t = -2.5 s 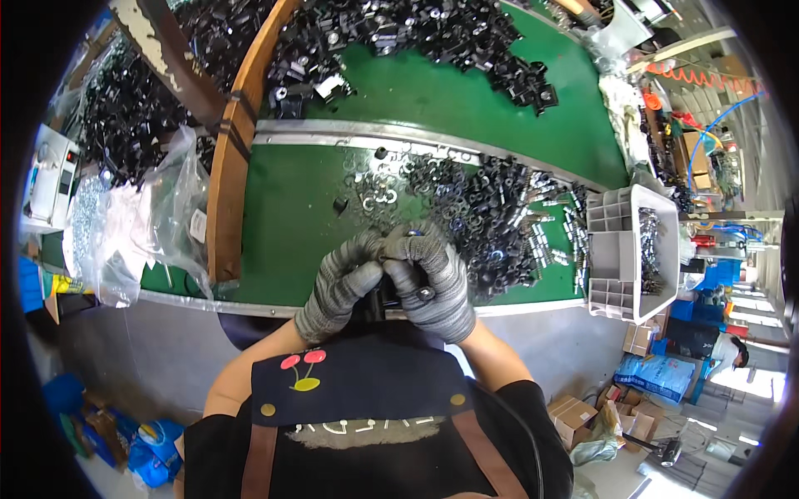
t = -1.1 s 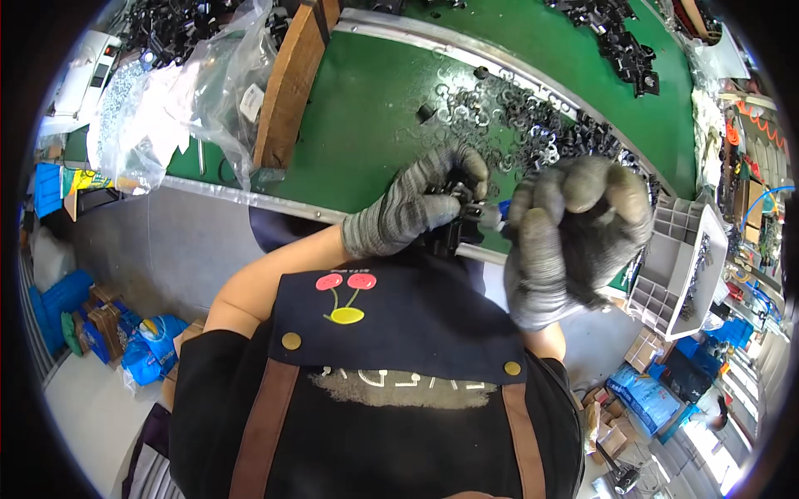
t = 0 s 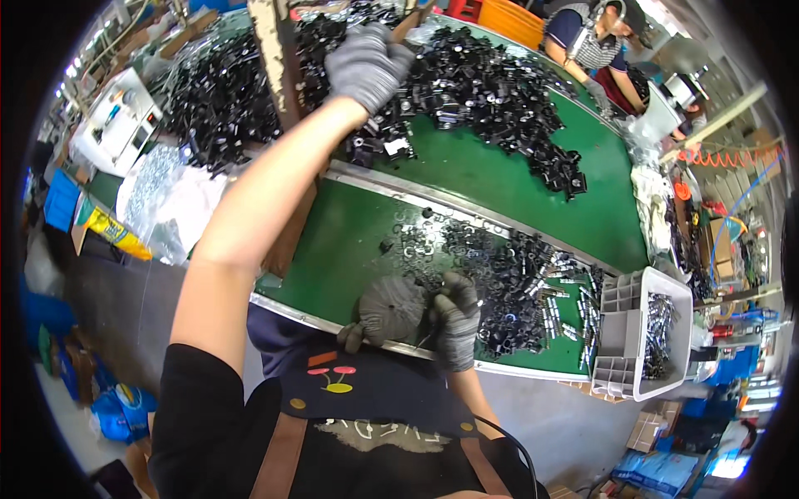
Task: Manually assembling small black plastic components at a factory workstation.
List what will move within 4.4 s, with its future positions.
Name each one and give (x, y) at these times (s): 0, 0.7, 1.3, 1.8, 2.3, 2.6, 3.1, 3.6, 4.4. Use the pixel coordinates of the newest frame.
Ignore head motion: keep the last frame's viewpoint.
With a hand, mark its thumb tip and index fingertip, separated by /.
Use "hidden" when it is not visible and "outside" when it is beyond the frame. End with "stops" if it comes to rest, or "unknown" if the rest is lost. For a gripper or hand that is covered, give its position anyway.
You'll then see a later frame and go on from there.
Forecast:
bunch of black housings: (553, 165) (553, 165) (553, 165) (561, 172) (505, 166) (494, 165) stops
left hand: (395, 58)/(388, 50) (296, 98)/(310, 90) (294, 87)/(312, 73) (261, 23)/(267, 12) (276, 31)/(257, 24) (276, 31)/(259, 22) (292, 26)/(275, 12) (304, 53)/(267, 25) (367, 253)/(373, 220)
right hand: (440, 299)/(450, 277) (467, 320)/(491, 306) (493, 281)/(505, 261) (589, 157)/(586, 153) (530, 117)/(523, 111) (548, 108)/(547, 101) (524, 124)/(518, 104) (508, 209)/(517, 191) (555, 259)/(563, 256)

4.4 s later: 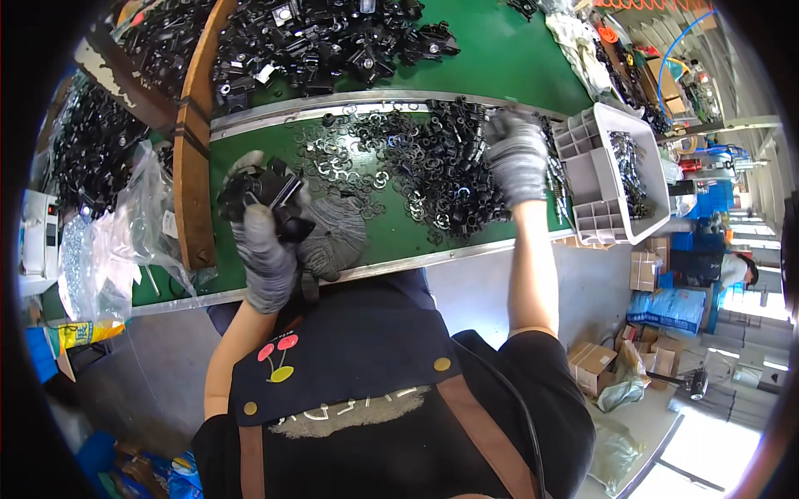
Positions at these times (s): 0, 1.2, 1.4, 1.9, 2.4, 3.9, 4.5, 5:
black master cylinder housing: (272, 200) (333, 239) (332, 239) (335, 249) (339, 248) (324, 248) stops
blue-handled pliers: hidden hidden hidden (429, 134) (418, 167) (415, 153) (405, 149) (407, 149)
left hand: (257, 202)/(258, 164) (297, 192)/(340, 195) (298, 196)/(340, 195) (335, 206)/(348, 208) (337, 212)/(349, 208) (312, 209)/(333, 204) stops
right hand: (487, 119)/(494, 113) (340, 192)/(344, 172) (337, 211)/(340, 183) (411, 150)/(472, 97) (448, 181)/(480, 120) (447, 147)/(462, 99) (430, 146)/(463, 101) (421, 135)/(466, 112)

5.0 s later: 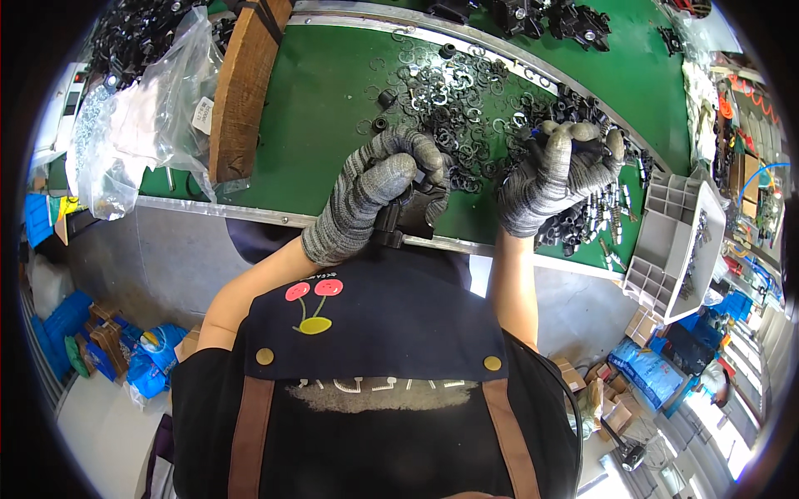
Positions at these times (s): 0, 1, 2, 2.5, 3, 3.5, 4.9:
black master cylinder housing: (409, 212) (409, 209) (445, 214) (439, 213) (433, 211) (429, 208) (418, 223)
blue-handled pliers: (538, 135) (522, 119) hidden hidden (425, 217) (454, 208) hidden
left hand: (410, 162)/(434, 165) (409, 160)/(434, 165) (457, 172)/(475, 149) (473, 175)/(490, 143) (453, 183)/(458, 145) (439, 181)/(444, 149) (416, 175)/(443, 150)
right hand: (564, 130)/(617, 132) (565, 118)/(602, 97) (678, 225)/(630, 93) (605, 199)/(567, 94) (553, 208)/(519, 129) (607, 170)/(579, 115) (469, 189)/(526, 96)

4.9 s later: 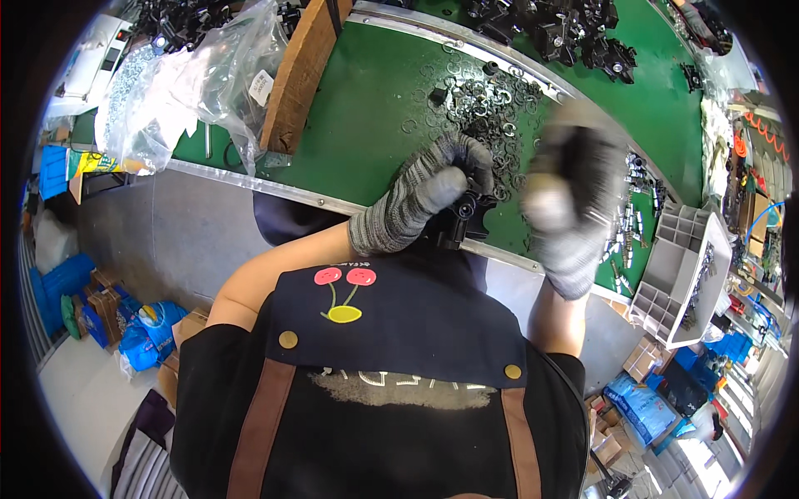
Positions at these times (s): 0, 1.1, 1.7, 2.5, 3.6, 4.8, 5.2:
black master cylinder housing: (459, 217) (461, 208) (200, 10) hidden hidden hidden hidden
black master cylinder housing: hidden hidden hidden hidden (413, 183) (529, 206) (510, 201)
left hand: (466, 172)/(486, 156) (483, 202)/(480, 178) outside (436, 114)/(448, 105) (367, 108)/(433, 133) (513, 217)/(529, 179) (514, 164)/(520, 144)
right hand: (519, 183)/(571, 114) (487, 181)/(495, 153) (468, 193)/(474, 162) (600, 67)/(600, 55) (645, 170)/(650, 167) (536, 212)/(545, 182) (516, 194)/(521, 154)

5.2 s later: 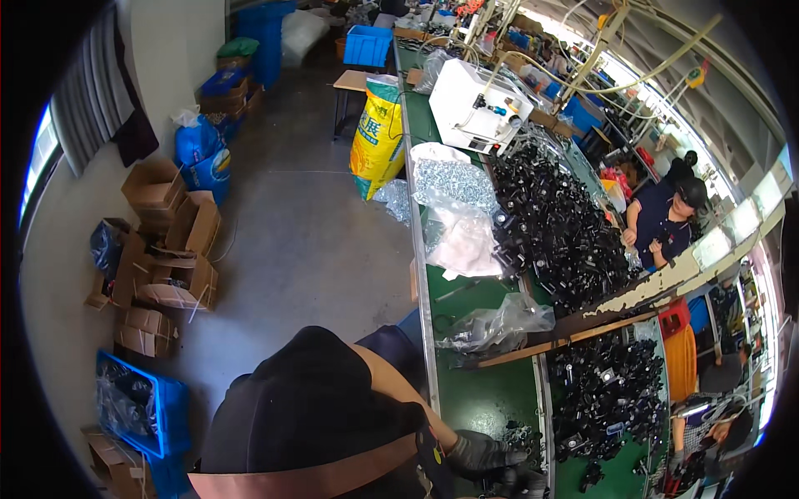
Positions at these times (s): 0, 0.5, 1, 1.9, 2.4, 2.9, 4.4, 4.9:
black master cylinder housing: (488, 478) (483, 467) (479, 455) hidden hidden hidden (482, 468) (483, 467)
left hand: (501, 469)/(509, 465) (519, 466)/(514, 467) (482, 458)/(492, 454) (510, 473)/(500, 479) (508, 475)/(498, 478) (504, 477)/(495, 478) (504, 466)/(496, 469) (505, 465)/(496, 468)
right hand: (499, 477)/(519, 465) (535, 484)/(579, 486) outside (541, 489)/(564, 494) (547, 494)/(568, 497) outside outside/(563, 492) (544, 497)/(562, 488)

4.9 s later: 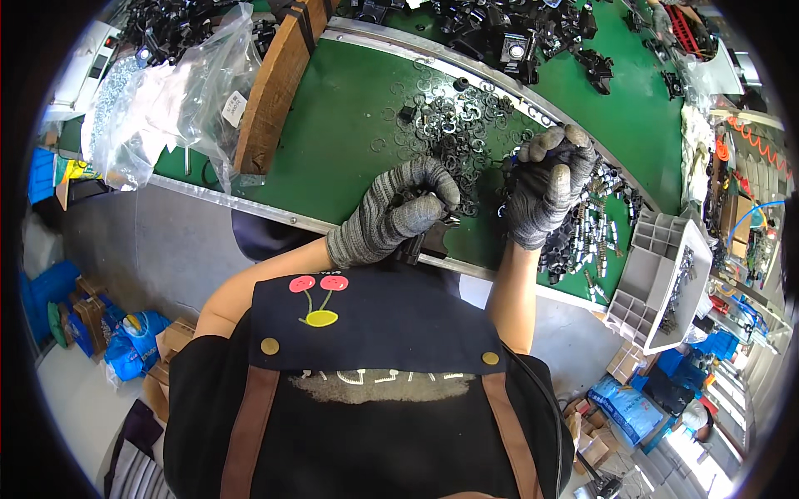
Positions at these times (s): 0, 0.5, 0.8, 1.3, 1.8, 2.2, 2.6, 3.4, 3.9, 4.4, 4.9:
black master cylinder housing: (422, 235) (435, 228) (443, 232) (445, 231) hidden hidden hidden hidden hidden (412, 225) (420, 238)
blue-handled pliers: (514, 161) (504, 196) (459, 208) (478, 203) hidden hidden hidden hidden hidden hidden (526, 180)
left hand: (438, 208)/(451, 201) (441, 176)/(466, 177) (452, 189)/(466, 173) (456, 194)/(468, 168) (488, 173)/(487, 161) (495, 172)/(480, 122) (501, 174)/(486, 116) (494, 164)/(484, 135) (481, 176)/(487, 169) (414, 190)/(431, 170) (416, 186)/(440, 185)
right hand: (564, 174)/(575, 131) (703, 269)/(655, 124) (666, 292)/(582, 125) (656, 303)/(612, 147) (510, 175)/(507, 161) (510, 134)/(505, 141) (491, 184)/(493, 169) (519, 175)/(508, 157) (529, 157)/(535, 153) (501, 167)/(557, 101) (577, 195)/(614, 151)

